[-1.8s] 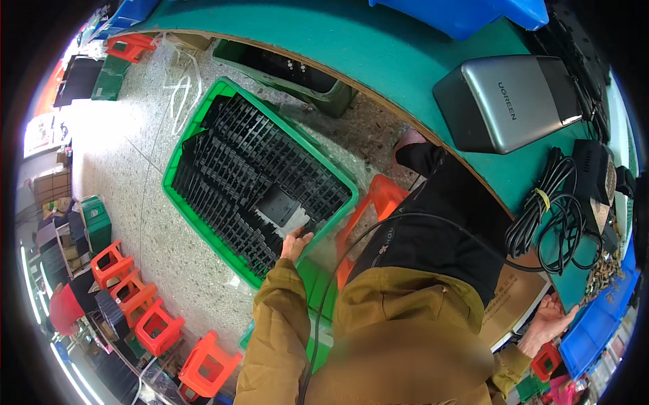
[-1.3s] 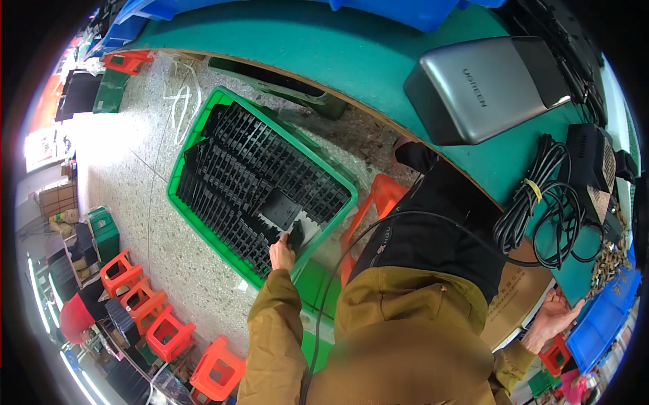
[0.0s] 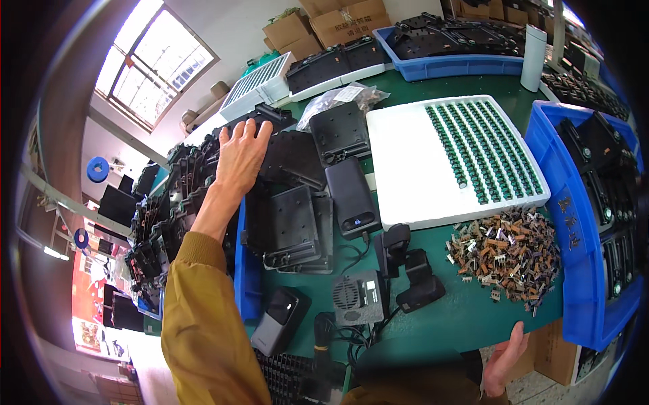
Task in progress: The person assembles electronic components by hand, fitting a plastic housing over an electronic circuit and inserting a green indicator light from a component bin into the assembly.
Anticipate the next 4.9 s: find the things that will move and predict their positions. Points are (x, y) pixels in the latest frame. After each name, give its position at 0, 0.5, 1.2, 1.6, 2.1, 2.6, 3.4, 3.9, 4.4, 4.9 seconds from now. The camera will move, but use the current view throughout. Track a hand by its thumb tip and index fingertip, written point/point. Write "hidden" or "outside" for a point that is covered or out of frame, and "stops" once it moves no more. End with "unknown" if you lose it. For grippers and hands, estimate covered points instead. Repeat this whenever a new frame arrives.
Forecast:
black plastic housing: (260, 122) (279, 139) hidden hidden hidden hidden hidden hidden hidden hidden
stack of black plastic housings: (316, 389) (316, 389) (316, 389) (316, 389) (316, 389) (316, 390) (301, 385) (301, 382) (307, 385) (304, 387)
left hand: (256, 145)/(266, 127) (269, 161)/(291, 140) (176, 278)/(162, 245) outside (333, 391)/(339, 391) (327, 393)/(332, 392) (294, 391)/(303, 389) (290, 389)/(297, 387) (302, 395)/(304, 395) (306, 398)/(310, 398)
right hand: (521, 326)/(523, 307) (520, 332)/(523, 312) (540, 315)/(525, 307) (548, 302)/(533, 293) (563, 287)/(553, 282) (569, 281)/(559, 277) (571, 282)/(561, 277) (570, 281)/(561, 276) (569, 282)/(561, 276) (567, 286)/(559, 277)

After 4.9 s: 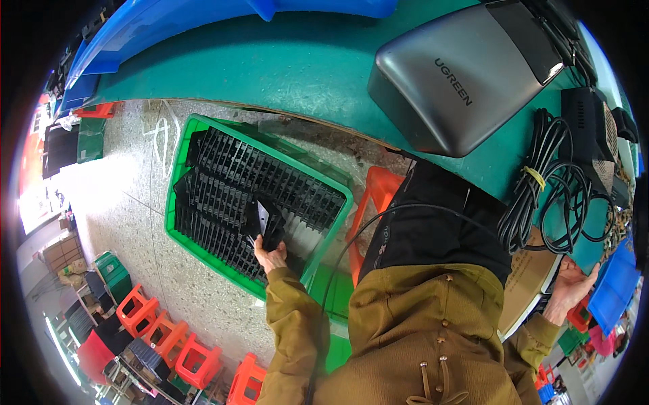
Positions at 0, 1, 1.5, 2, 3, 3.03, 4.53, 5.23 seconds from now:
stack of black plastic housings: (264, 221) (143, 268) hidden hidden hidden hidden hidden hidden
left hand: (256, 234)/(260, 235) (158, 300)/(155, 285) unknown
right hand: (596, 265)/(590, 249) (586, 263)/(580, 247) (581, 263)/(575, 245) (564, 312)/(554, 301) unknown

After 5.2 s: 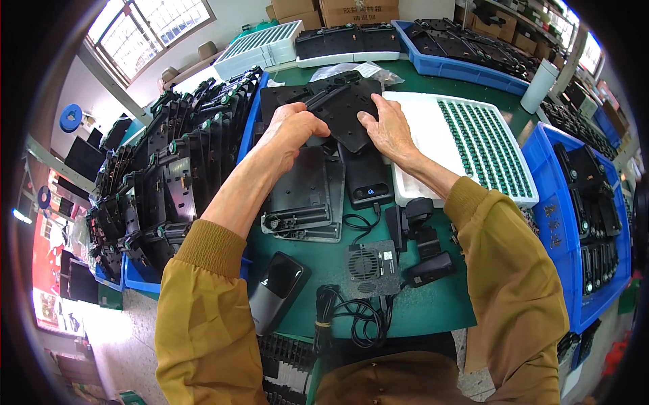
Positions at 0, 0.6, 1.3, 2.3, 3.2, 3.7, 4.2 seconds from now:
black plastic housing: hidden hidden (361, 99) (466, 335) (496, 318) (454, 323) (440, 306)
left hand: (331, 133)/(308, 109) (329, 151)/(308, 124) (332, 174)/(318, 138) (417, 356)/(424, 306) (432, 376)/(433, 326) (423, 373)/(455, 349) (431, 362)/(446, 321)
right hand: (358, 115)/(374, 97) (364, 120)/(378, 106) (384, 107)/(390, 101) (489, 320)/(440, 330) (505, 348)/(507, 332) (468, 361)/(467, 342) (444, 355)/(447, 337)

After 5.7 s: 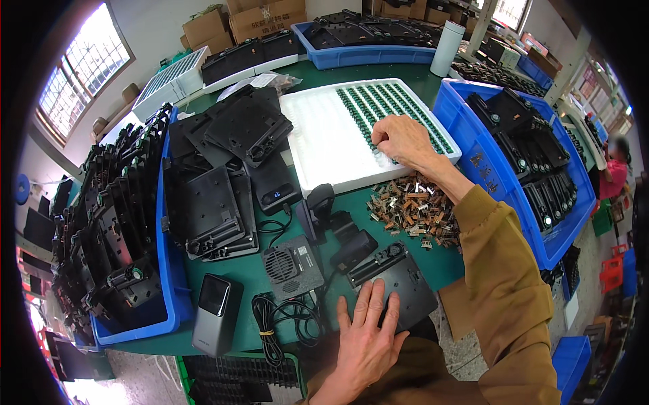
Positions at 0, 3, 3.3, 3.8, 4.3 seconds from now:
right hand: (385, 147)/(379, 143) (408, 253)/(399, 243) (408, 254)/(402, 243) (415, 249)/(407, 237) (415, 233)/(410, 227)

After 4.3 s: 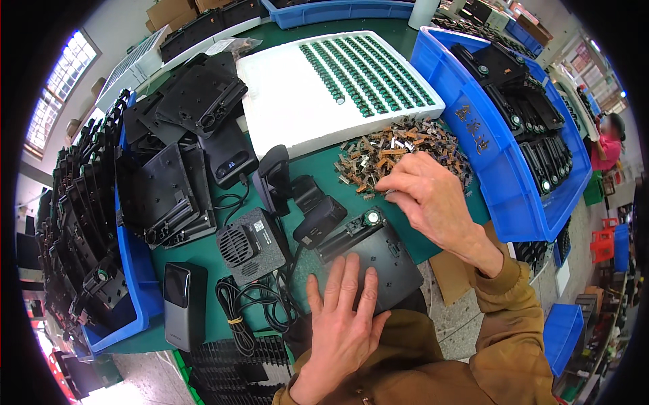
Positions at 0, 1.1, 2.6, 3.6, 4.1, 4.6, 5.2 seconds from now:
small brown and metal slide switch: hidden hidden (365, 190) (396, 232) (397, 238) (393, 243) (393, 244)
right hand: (392, 196)/(385, 190) (380, 191)/(378, 186) (378, 196)/(370, 187) (404, 233)/(388, 225) (404, 240)/(396, 230) (402, 249)/(403, 243) (395, 251)/(404, 251)

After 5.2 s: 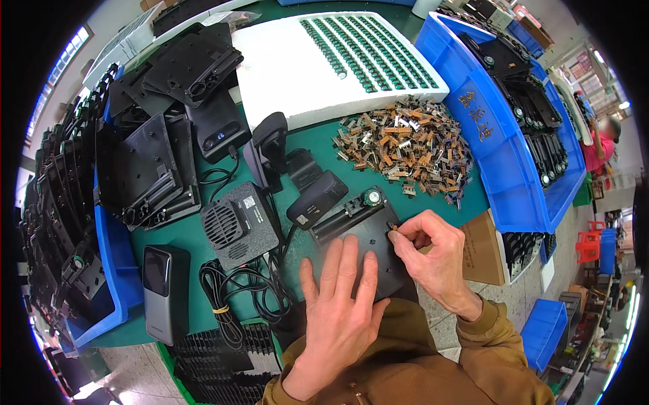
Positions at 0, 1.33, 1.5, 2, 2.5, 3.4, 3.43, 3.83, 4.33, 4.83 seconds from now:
black plastic housing: (365, 243) (366, 244) (367, 244) (366, 244) (365, 245) (365, 248) (365, 247) (365, 247) (436, 258) (553, 121)
green indicator light: (373, 196) (373, 196) (373, 196) (373, 196) (373, 196) (373, 196) (373, 196) (374, 193) (468, 201) (576, 113)
small brown and metal slide switch: (392, 228) (392, 229) (393, 231) (395, 231) (393, 233) (392, 235) (392, 235) (393, 231) (459, 239) (567, 133)
left hand: (379, 305)/(369, 257) (377, 306)/(369, 257) (377, 307)/(369, 256) (377, 308)/(369, 258) (375, 308)/(367, 262) (370, 305)/(367, 266) (370, 305)/(367, 267) (370, 304)/(367, 261) (357, 303)/(350, 254) (352, 302)/(347, 252)
right hand: (394, 236)/(404, 236) (402, 238)/(399, 230) (400, 239)/(399, 231) (402, 240)/(400, 225) (403, 242)/(397, 226) (411, 245)/(409, 226) (412, 248)/(409, 227) (412, 257)/(403, 234) (480, 267)/(465, 243) (570, 150)/(567, 145)

